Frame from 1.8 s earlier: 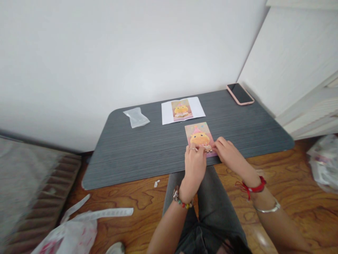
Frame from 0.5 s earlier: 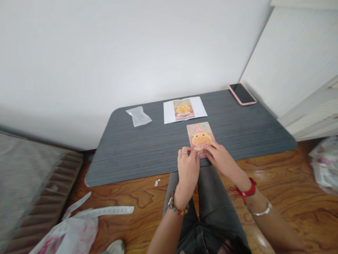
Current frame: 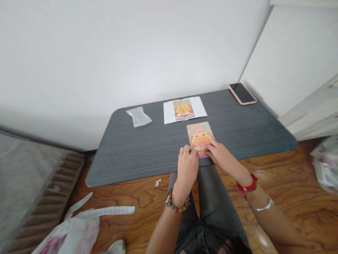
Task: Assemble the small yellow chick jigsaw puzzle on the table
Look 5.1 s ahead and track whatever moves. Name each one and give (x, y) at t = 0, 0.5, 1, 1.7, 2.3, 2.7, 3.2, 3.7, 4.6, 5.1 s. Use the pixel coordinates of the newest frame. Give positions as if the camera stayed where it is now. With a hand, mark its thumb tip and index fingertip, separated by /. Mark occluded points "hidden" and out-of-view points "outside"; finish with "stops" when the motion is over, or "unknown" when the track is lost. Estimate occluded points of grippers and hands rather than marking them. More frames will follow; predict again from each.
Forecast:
yellow chick jigsaw puzzle: (202, 140) (202, 140) (202, 140) (202, 140) (202, 140) (203, 141) (202, 140) (191, 139) (188, 137) (188, 137)
left hand: (196, 155)/(198, 156) (207, 149)/(206, 151) (205, 150)/(206, 153) (208, 156)/(209, 154) (208, 159)/(209, 152) (192, 151)/(191, 142) (192, 147)/(188, 133) (181, 145)/(177, 133) (179, 146)/(176, 132) (180, 151)/(179, 141)
right hand: (206, 152)/(205, 153) (215, 148)/(214, 149) (214, 149)/(213, 149) (216, 151)/(214, 152) (219, 156)/(213, 154) (220, 148)/(215, 140) (213, 144)/(208, 129) (202, 143)/(197, 129) (195, 142)/(192, 127) (193, 146)/(192, 130)

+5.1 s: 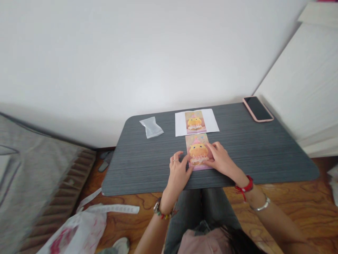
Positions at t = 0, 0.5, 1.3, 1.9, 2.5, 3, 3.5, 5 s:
left hand: (190, 165)/(190, 155) (186, 171)/(190, 163) (188, 167)/(190, 158) (188, 167)/(190, 158) (188, 167)/(190, 158) (188, 166)/(190, 158) (187, 163)/(187, 150) (190, 143)/(188, 133)
right hand: (204, 161)/(203, 144) (212, 162)/(209, 150) (213, 164)/(210, 154) (213, 164)/(210, 154) (213, 163)/(210, 154) (212, 164)/(210, 153) (214, 163)/(209, 149) (212, 145)/(207, 131)

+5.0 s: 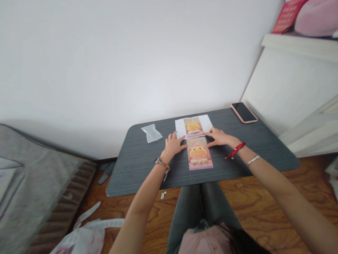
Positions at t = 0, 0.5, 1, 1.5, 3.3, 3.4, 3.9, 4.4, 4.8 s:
left hand: (187, 145)/(185, 137) (188, 146)/(185, 137) (187, 146)/(185, 137) (185, 158)/(185, 150) (192, 167)/(193, 165) (192, 167)/(193, 165) (191, 168)/(194, 161) (193, 168)/(197, 162) (194, 169)/(198, 163)
right hand: (207, 146)/(202, 134) (207, 145)/(203, 135) (207, 145)/(203, 134) (211, 153)/(208, 147) unknown

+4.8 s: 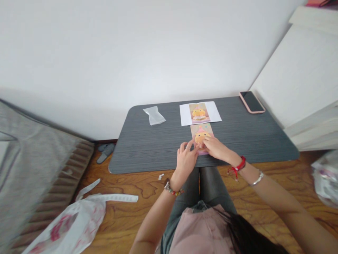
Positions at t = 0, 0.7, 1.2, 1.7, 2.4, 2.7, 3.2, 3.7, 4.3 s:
left hand: (196, 153)/(200, 148) (198, 153)/(201, 146) (196, 153)/(192, 146) (197, 154)/(199, 147) stops
right hand: (203, 149)/(202, 149) (203, 148)/(199, 148) (201, 150)/(197, 150) (198, 150)/(198, 150) stops

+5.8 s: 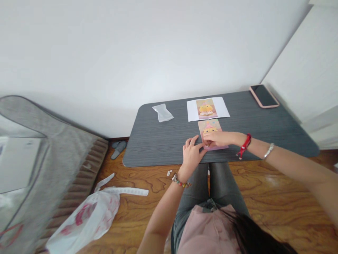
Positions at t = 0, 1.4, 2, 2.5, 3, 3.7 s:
small pinkish-orange puzzle piece: hidden hidden hidden (207, 142) (220, 132) (231, 136)
right hand: (209, 147)/(207, 148) (211, 146)/(208, 144) (213, 145)/(209, 144) (210, 144)/(208, 145) (228, 134)/(226, 137) (232, 137)/(231, 137)

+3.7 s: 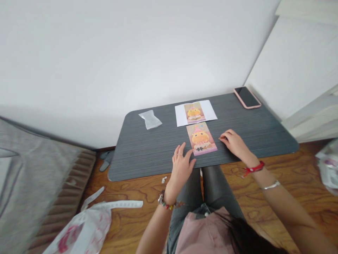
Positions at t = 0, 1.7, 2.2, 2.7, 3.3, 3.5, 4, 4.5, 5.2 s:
left hand: (193, 160)/(194, 152) (207, 158)/(208, 151) (207, 158)/(208, 151) (207, 158)/(207, 151) (207, 159)/(208, 151) (207, 158)/(207, 152) (194, 156)/(194, 150) (194, 156)/(197, 152) (194, 155)/(198, 150)

